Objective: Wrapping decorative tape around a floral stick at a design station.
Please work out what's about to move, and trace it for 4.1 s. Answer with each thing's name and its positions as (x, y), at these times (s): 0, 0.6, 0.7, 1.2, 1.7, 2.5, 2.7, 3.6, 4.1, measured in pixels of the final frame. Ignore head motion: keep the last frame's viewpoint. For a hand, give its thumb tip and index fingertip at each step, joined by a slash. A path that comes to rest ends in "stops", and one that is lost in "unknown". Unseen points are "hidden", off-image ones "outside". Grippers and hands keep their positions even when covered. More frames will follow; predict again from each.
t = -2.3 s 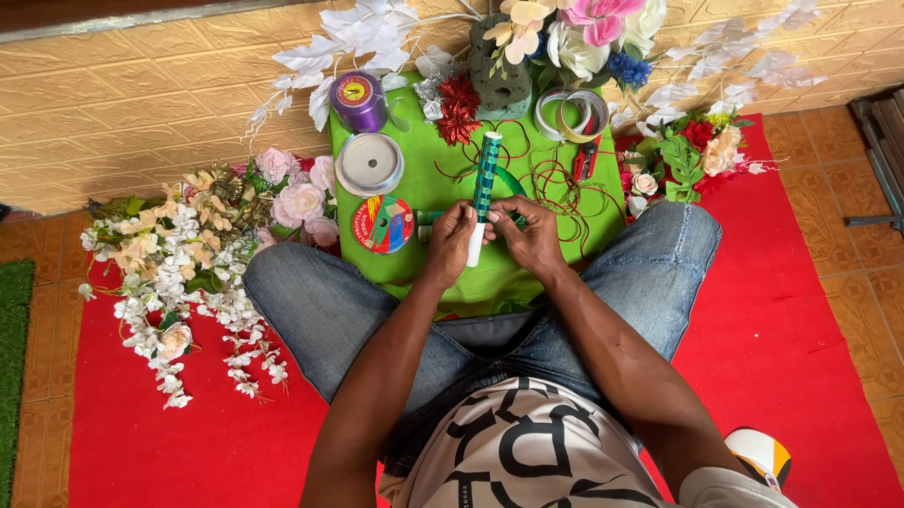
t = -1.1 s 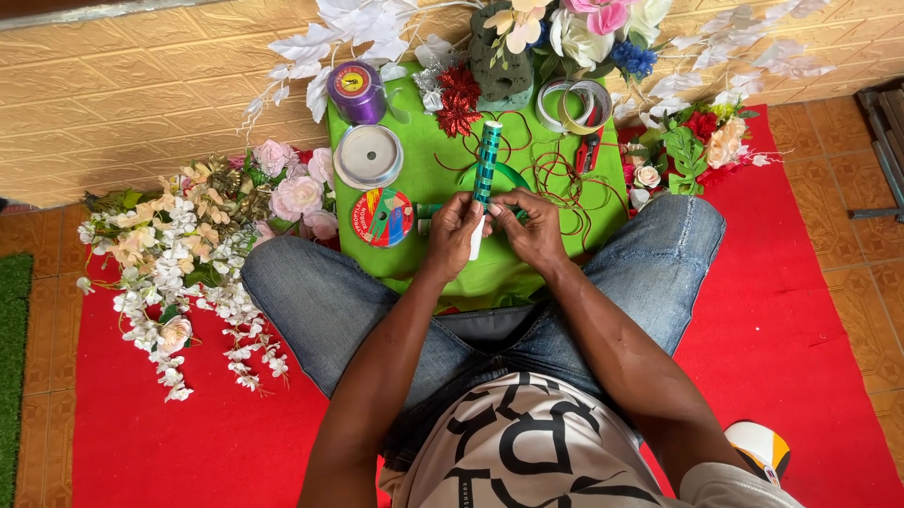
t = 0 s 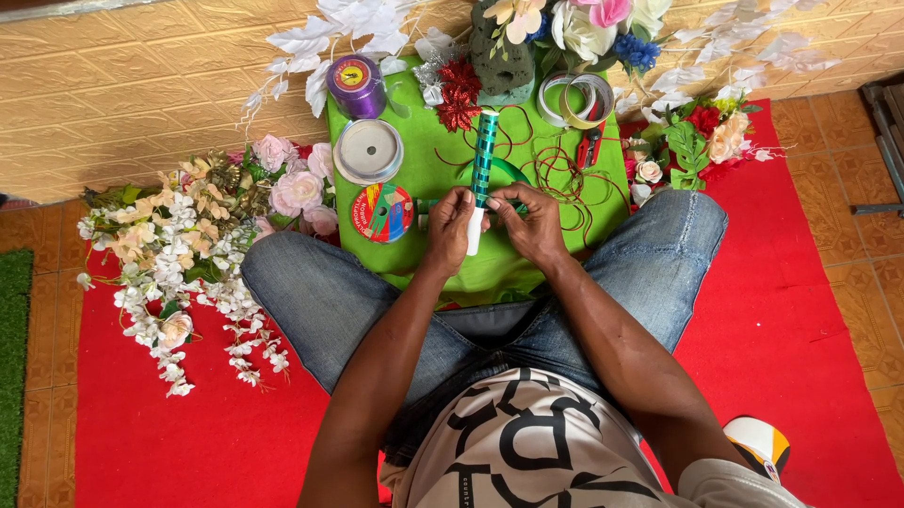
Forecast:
white stick wrapped in teal ribbon: (480, 179) (476, 181) (475, 181) (470, 179) (469, 177) (484, 177) (482, 175) (472, 172) (403, 149)
shiny teal ribbon strip: (511, 169) (510, 171) (509, 170) (508, 172) (507, 171) (509, 169) (507, 169) (505, 171) (476, 177)
thin red cord: (565, 182) (565, 182) (565, 182) (565, 182) (565, 182) (565, 182) (565, 182) (565, 182) (519, 148)
left hand: (469, 194)/(482, 200) (466, 193)/(478, 200) (464, 192)/(475, 200) (463, 193)/(470, 199) (465, 189)/(470, 197) (475, 197)/(488, 199) (469, 191)/(485, 201) (470, 190)/(478, 196) (403, 167)/(416, 174)
right hand: (488, 200)/(489, 202) (488, 200)/(488, 204) (487, 200)/(488, 204) (484, 202)/(485, 208) (488, 199)/(487, 203) (492, 196)/(492, 197) (486, 198)/(486, 199) (490, 198)/(488, 197) (530, 172)/(526, 173)

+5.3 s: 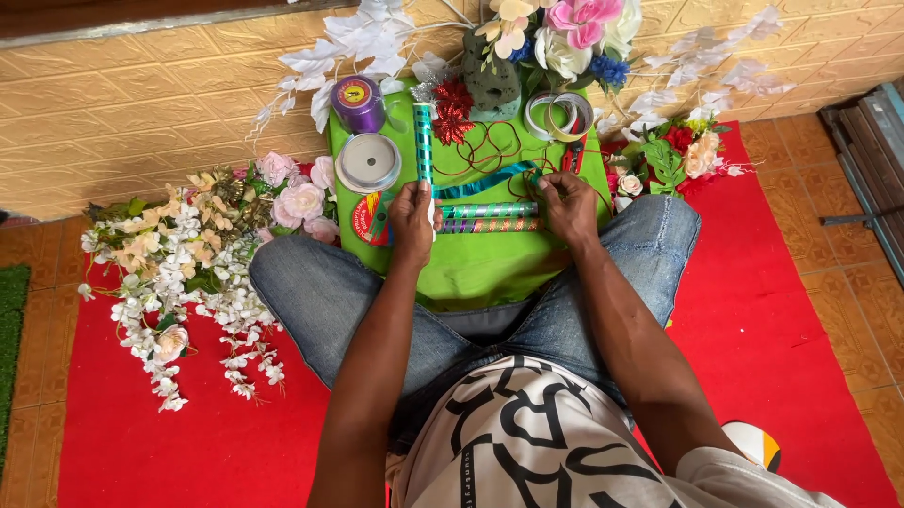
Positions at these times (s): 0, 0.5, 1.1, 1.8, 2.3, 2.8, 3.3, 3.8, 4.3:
white stick wrapped in teal ribbon: (425, 162) (429, 172) (432, 177) (437, 179) (447, 179) (457, 176) (450, 173) (447, 175) (457, 178)
shiny teal ribbon strip: (484, 182) (487, 186) (490, 188) (497, 193) (498, 195) (499, 199) (495, 194) (492, 208) (493, 209)
left hand: (424, 183)/(433, 190) (426, 188)/(435, 195) (429, 190)/(437, 196) (436, 190)/(441, 196) (444, 191)/(450, 198) (455, 194)/(459, 202) (447, 193)/(453, 202) (444, 197)/(451, 205) (457, 200)/(461, 206)
right hand: (543, 182)/(540, 180) (541, 185)/(536, 183) (542, 187)/(538, 186) (539, 188)/(535, 187) (529, 190)/(526, 188) (518, 194)/(516, 195) (521, 186)/(518, 187) (528, 190)/(526, 186) (517, 193)/(511, 193)

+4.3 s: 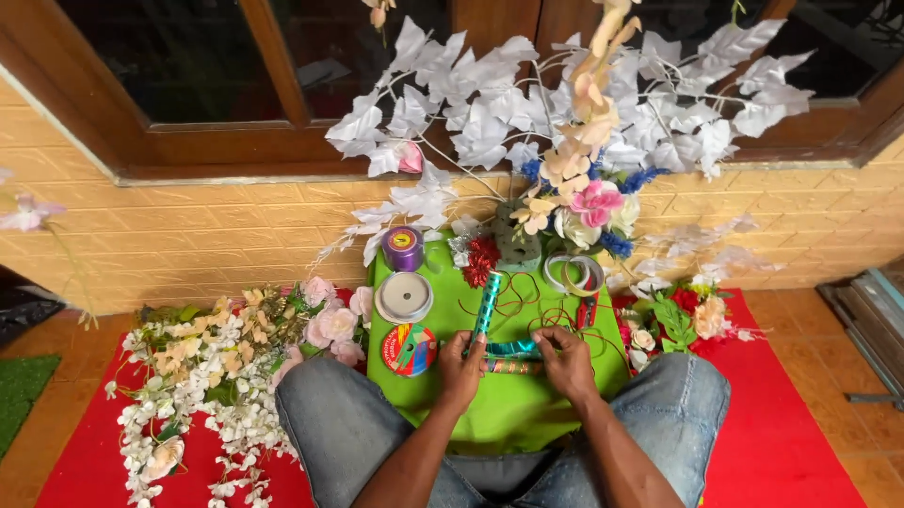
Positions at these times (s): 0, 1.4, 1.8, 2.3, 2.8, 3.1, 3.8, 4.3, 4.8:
white stick wrapped in teal ribbon: (483, 317) (467, 315) (449, 316) (450, 301) (456, 297) (458, 296) (458, 298) (460, 303) (469, 300)
shiny teal ribbon strip: (514, 349) (505, 342) (495, 331) (500, 324) (508, 316) (508, 316) (513, 320) (513, 325) (498, 333)
thin red cord: (534, 306) (532, 300) (531, 303) (521, 296) (518, 293) (520, 294) (528, 298) (527, 302) (537, 308)
left hand: (482, 337)/(485, 343) (466, 330)/(470, 337) (448, 321)/(456, 331) (449, 318)/(456, 320) (455, 317)/(462, 315) (457, 316)/(463, 312) (457, 317)/(462, 318) (456, 319)/(464, 319) (466, 319)/(471, 319)

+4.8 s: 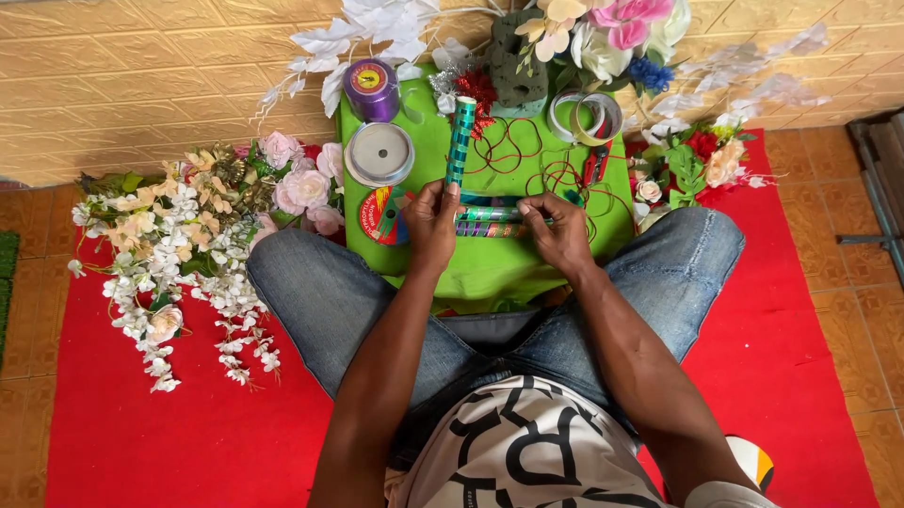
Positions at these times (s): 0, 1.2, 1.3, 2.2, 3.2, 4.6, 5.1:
white stick wrapped in teal ribbon: (456, 162) (514, 205) (513, 205) (496, 190) (493, 186) (445, 167) (456, 171)
shiny teal ribbon strip: (492, 202) (524, 251) (523, 251) (505, 238) (505, 243) (498, 215) (505, 211)
left hand: (453, 186)/(459, 186) (497, 220)/(501, 228) (497, 220)/(500, 228) (486, 209)/(487, 213) (484, 208)/(486, 209) (439, 189)/(448, 213) (450, 189)/(460, 193)
right hand: (523, 205)/(519, 208) (541, 176)/(547, 151) (539, 179)/(547, 153) (504, 213)/(500, 207) (499, 220)/(490, 224) (548, 192)/(543, 188) (553, 187)/(550, 181)

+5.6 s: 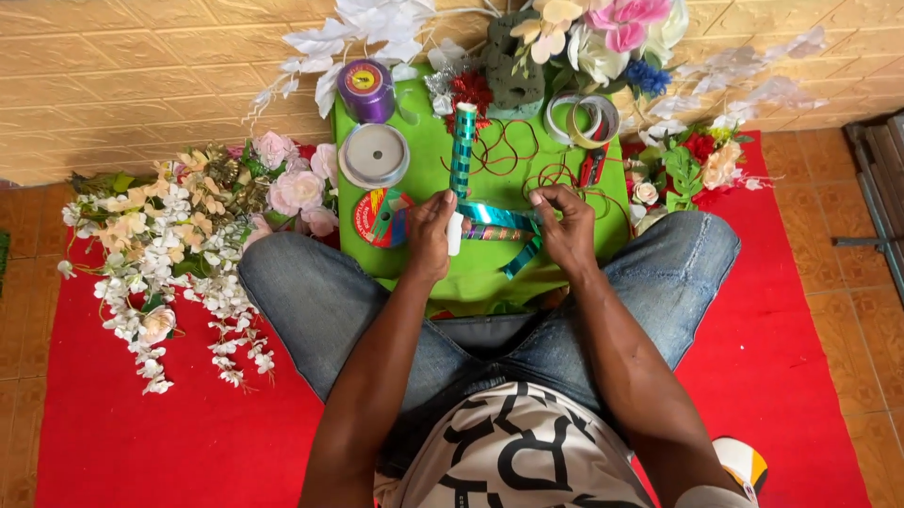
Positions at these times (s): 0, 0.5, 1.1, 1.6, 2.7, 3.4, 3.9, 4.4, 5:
white stick wrapped in teal ribbon: (459, 176) (462, 178) (509, 198) (498, 194) (495, 191) (466, 182) (464, 179) (459, 175) (453, 175)
shiny teal ribbon strip: (506, 219) (500, 222) (514, 258) (504, 246) (507, 238) (495, 224) stops
thin red cord: (534, 167) (553, 184) (575, 196) stops
left hand: (451, 195)/(465, 196) (454, 193)/(470, 194) (492, 222)/(491, 219) (486, 219)/(491, 220) (485, 215)/(491, 222) (462, 203)/(470, 206) (458, 201)/(465, 201) (454, 201)/(461, 201) (449, 199)/(456, 198)
right hand: (535, 196)/(529, 199) (516, 207)/(510, 218) (515, 213)/(508, 228) (505, 230)/(499, 241) (489, 248)/(487, 231) (501, 229)/(499, 234) (502, 228)/(499, 233) (500, 228)/(498, 232) (507, 225)/(505, 228)

